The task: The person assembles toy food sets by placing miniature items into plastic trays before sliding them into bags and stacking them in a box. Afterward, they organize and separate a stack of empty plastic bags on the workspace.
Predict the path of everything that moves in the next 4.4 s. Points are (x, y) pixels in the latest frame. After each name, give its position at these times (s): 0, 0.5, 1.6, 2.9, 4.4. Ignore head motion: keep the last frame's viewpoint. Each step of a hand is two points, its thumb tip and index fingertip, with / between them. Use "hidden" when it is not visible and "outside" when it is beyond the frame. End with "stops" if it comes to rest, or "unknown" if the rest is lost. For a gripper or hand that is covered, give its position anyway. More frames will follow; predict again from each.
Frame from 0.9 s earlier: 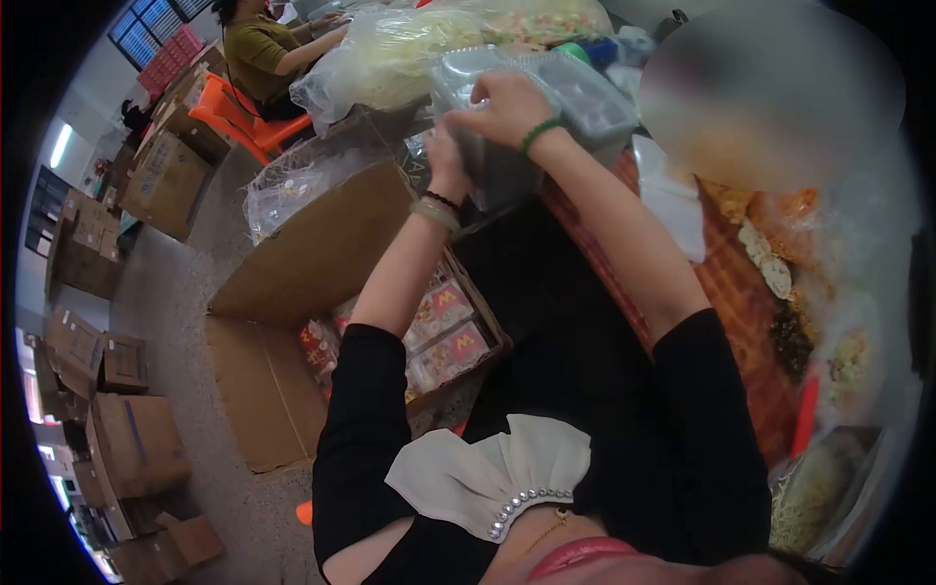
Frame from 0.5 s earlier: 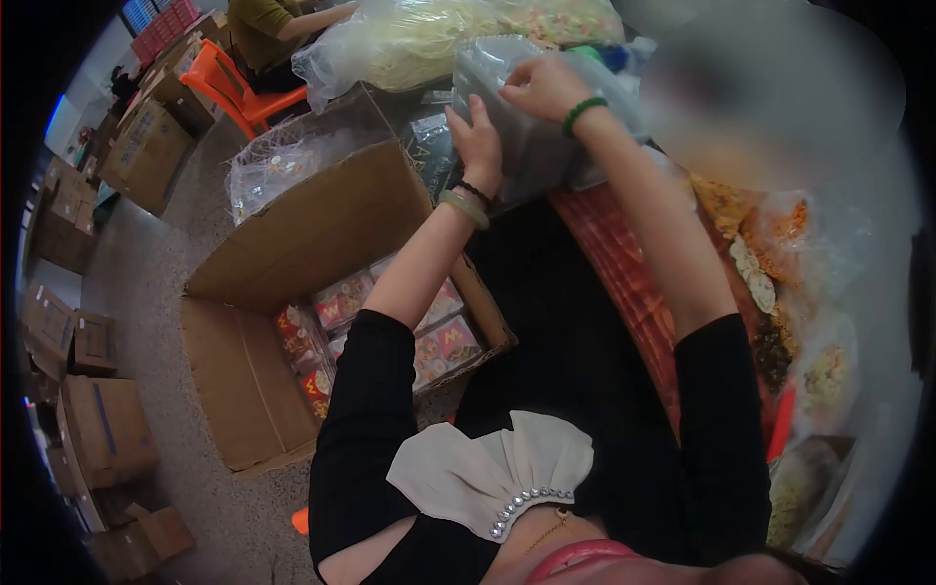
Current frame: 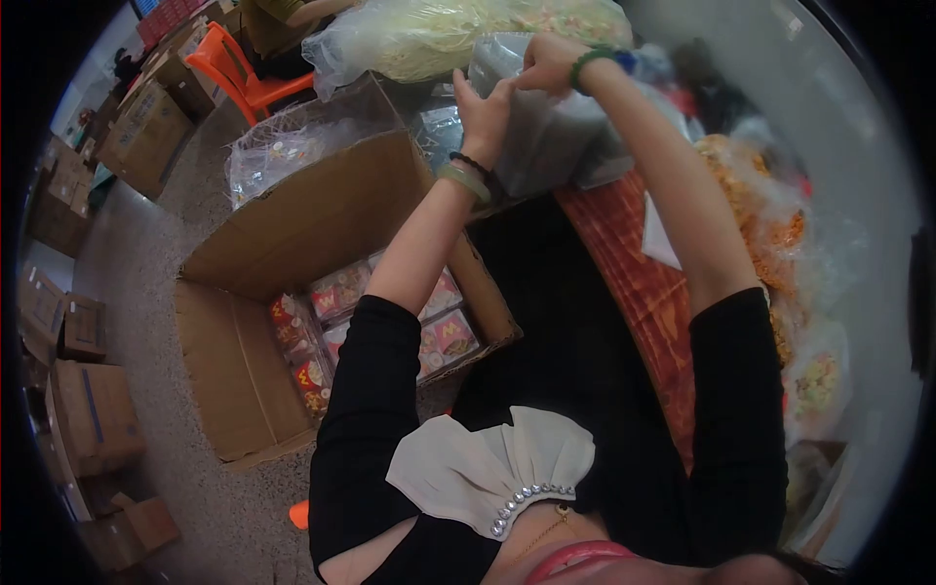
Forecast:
small stack of clear plastic trays: hidden hidden (522, 59) (715, 285) (749, 365)
clear plastic tray: hidden hidden hidden (756, 359) (772, 425)
left hand: (510, 79)/(457, 70) (505, 79)/(455, 60) (505, 83)/(455, 60) (717, 285)/(723, 284) (756, 365)/(751, 377)
right hand: (516, 85)/(538, 82) (514, 86)/(527, 78) (560, 38)/(567, 43) (776, 340)/(765, 341) (746, 390)/(741, 384)

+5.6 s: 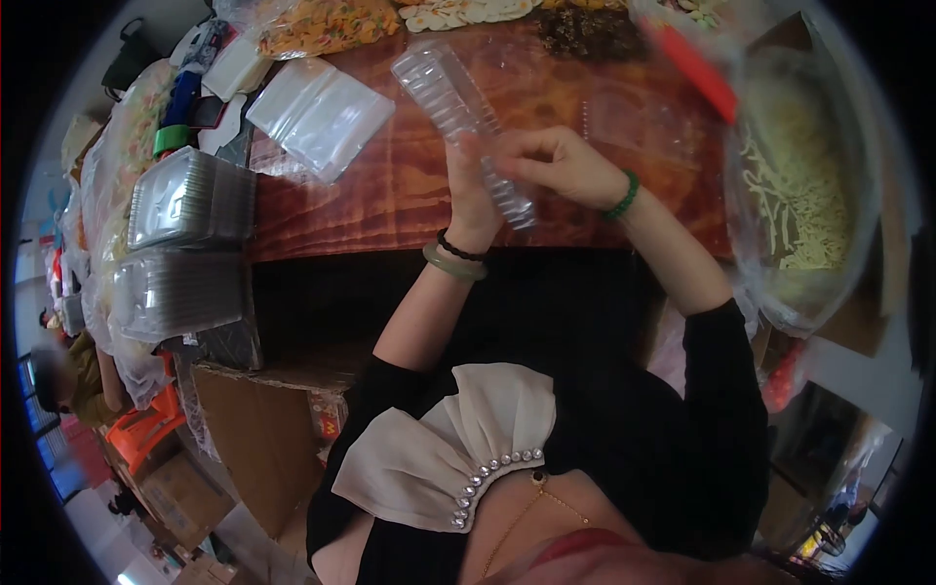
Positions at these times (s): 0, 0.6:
small stack of clear plastic trays: (462, 135) (364, 239)
left hand: (469, 133)/(484, 108) (374, 257)/(345, 204)
right hand: (504, 172)/(497, 174) (491, 95)/(498, 93)

